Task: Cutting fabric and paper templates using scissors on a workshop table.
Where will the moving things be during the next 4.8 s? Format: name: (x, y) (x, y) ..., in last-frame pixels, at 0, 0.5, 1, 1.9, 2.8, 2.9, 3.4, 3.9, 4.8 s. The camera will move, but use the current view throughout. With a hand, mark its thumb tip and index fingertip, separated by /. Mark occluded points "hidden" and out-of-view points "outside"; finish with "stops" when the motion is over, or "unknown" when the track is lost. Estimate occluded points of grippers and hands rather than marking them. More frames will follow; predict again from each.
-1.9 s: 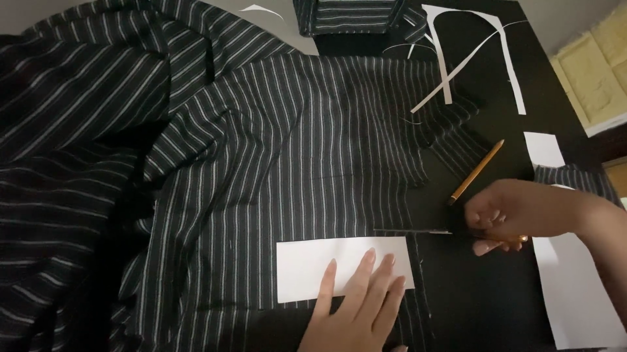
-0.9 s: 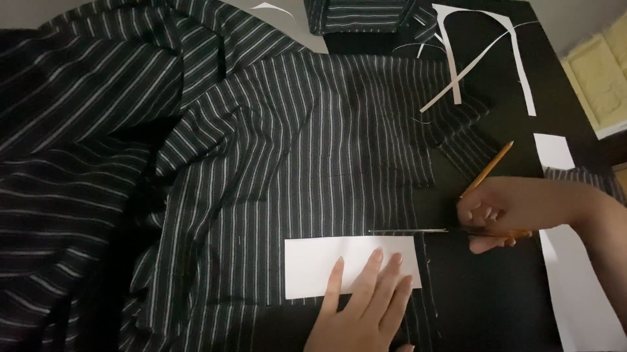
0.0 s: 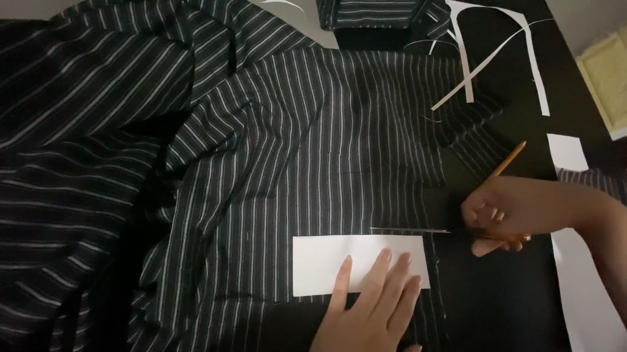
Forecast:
scissors with black and orange handles: (458, 232) (464, 229) (451, 231) (438, 230) (414, 228) (411, 228) (403, 227) (393, 226) (383, 229)
left hand: (434, 351)/(417, 276) (432, 351)/(416, 277) (430, 351)/(417, 278) (429, 349)/(415, 277) (428, 349)/(415, 278) (427, 348)/(416, 277) (426, 351)/(415, 278) (424, 349)/(416, 279) (420, 350)/(415, 279)
right hand: (477, 233)/(499, 231) (482, 240)/(502, 222) (475, 242)/(495, 217) (457, 243)/(482, 217) (447, 233)/(457, 225) (441, 236)/(453, 225) (417, 251)/(447, 220) (412, 247)/(435, 226) (398, 253)/(426, 231)

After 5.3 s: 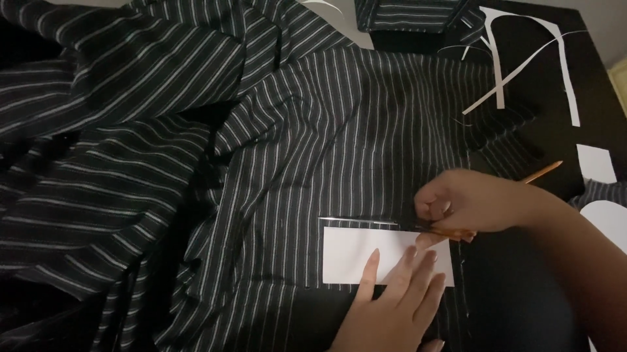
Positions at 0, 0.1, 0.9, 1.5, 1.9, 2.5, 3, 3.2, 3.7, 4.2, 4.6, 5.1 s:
scissors with black and orange handles: (404, 225) (401, 226) (459, 239) (565, 340) outside outside outside outside outside outside outside outside
left hand: (443, 345)/(442, 277) (442, 346)/(442, 277) (442, 347)/(444, 277) (461, 342)/(451, 288) (300, 294)/(298, 286) (301, 291)/(297, 285) (299, 292)/(297, 289) (298, 291)/(296, 289) (298, 293)/(294, 292) (299, 292)/(295, 292) (301, 289)/(303, 275) (297, 284)/(293, 288)
right hand: (432, 233)/(445, 232) (418, 243)/(442, 230) (490, 256)/(516, 246) outside outside outside outside outside outside outside outside outside

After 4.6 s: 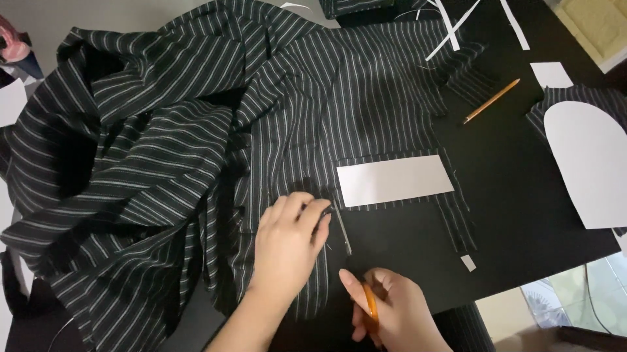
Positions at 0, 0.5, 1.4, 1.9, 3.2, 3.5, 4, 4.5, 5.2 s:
scissors with black and orange handles: (351, 258) (356, 267) (343, 229) (344, 223) (421, 262) (523, 196) (571, 210) (549, 189) (532, 193)
left hand: (327, 215)/(325, 204) (323, 210)/(320, 214) (326, 218)/(324, 218) (325, 220)/(324, 219) (319, 225)/(316, 213) (335, 213)/(332, 198) (437, 220)/(447, 178) (433, 216)/(440, 174) (431, 211)/(437, 168)
right hand: (335, 277)/(345, 315) (344, 278)/(354, 316) (333, 236)/(340, 272) (335, 230)/(343, 264) (428, 289)/(425, 277) (528, 230)/(552, 209) (589, 224)/(601, 236) (585, 175)/(604, 189) (555, 196)/(563, 194)

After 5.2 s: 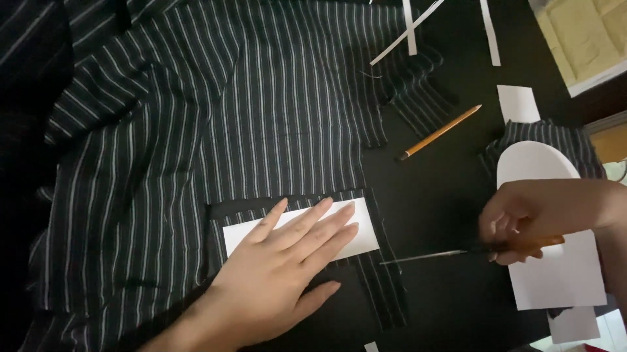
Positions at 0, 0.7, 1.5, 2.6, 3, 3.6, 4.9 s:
scissors with black and orange handles: (472, 250) (461, 242) (455, 245) (450, 249) (515, 238) (457, 236) (438, 230)
left hand: (338, 283)/(353, 227) (338, 287)/(352, 231) (339, 283)/(354, 229) (337, 283)/(352, 232) (340, 287)/(357, 233) (335, 258)/(354, 230) unknown
right hand: (496, 260)/(505, 260) (482, 256)/(509, 238) (479, 254)/(507, 228) (472, 264)/(504, 235) (523, 266)/(527, 263) (444, 276)/(480, 273) unknown

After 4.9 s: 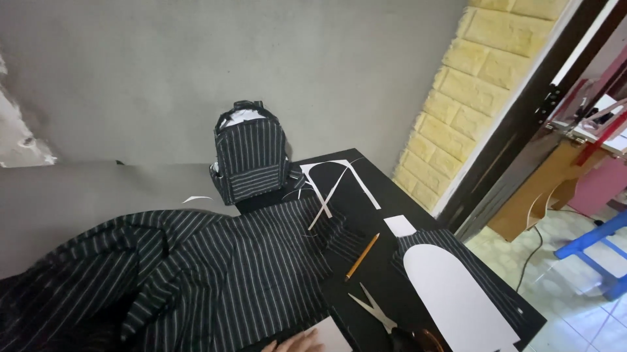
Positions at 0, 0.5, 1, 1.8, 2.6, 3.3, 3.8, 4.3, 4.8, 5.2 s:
arch-shaped paper template with striped fabric: (456, 298) (456, 298) (456, 298) (453, 301) (452, 299) (473, 251) (477, 242) (435, 198) (470, 248) (472, 289)
small striped fabric scrap: hidden (319, 176) (299, 181) stops
small white paper rectangle: hidden hidden hidden hidden hidden (451, 286) (437, 304) (432, 301) (429, 308) (429, 308)

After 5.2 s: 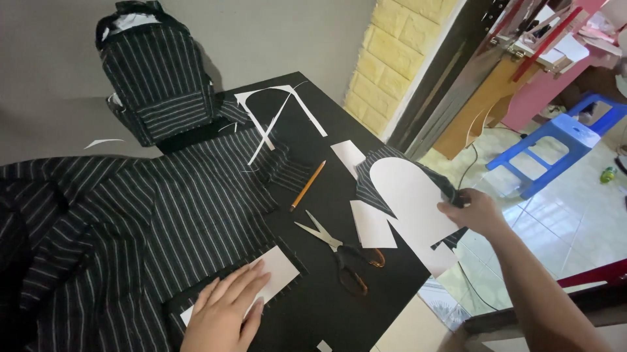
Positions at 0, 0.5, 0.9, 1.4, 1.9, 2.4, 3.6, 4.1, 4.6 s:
long rectangular paper template on striped fabric: (242, 290) (242, 290) (242, 290) (242, 290) (242, 290) (242, 290) (265, 300) (371, 163) (375, 177)
small white paper rectangle: (373, 225) (367, 220) (396, 204) (254, 284) (222, 267) (163, 262) hidden hidden (202, 350)
small white paper rectangle: hidden hidden (373, 226) (373, 226) (366, 221) (391, 208) stops
left hand: (260, 302)/(271, 275) (261, 304)/(270, 275) (261, 304)/(270, 276) (248, 292)/(251, 286) (212, 278)/(221, 266) (133, 294)/(132, 263) unknown
right hand: (441, 204)/(454, 203) (353, 237)/(392, 222) (394, 215)/(407, 234) (296, 290)/(316, 292) (359, 242)/(390, 221) (400, 207)/(419, 207) (296, 271)/(292, 250) (390, 148)/(393, 141) (328, 299)/(306, 263)

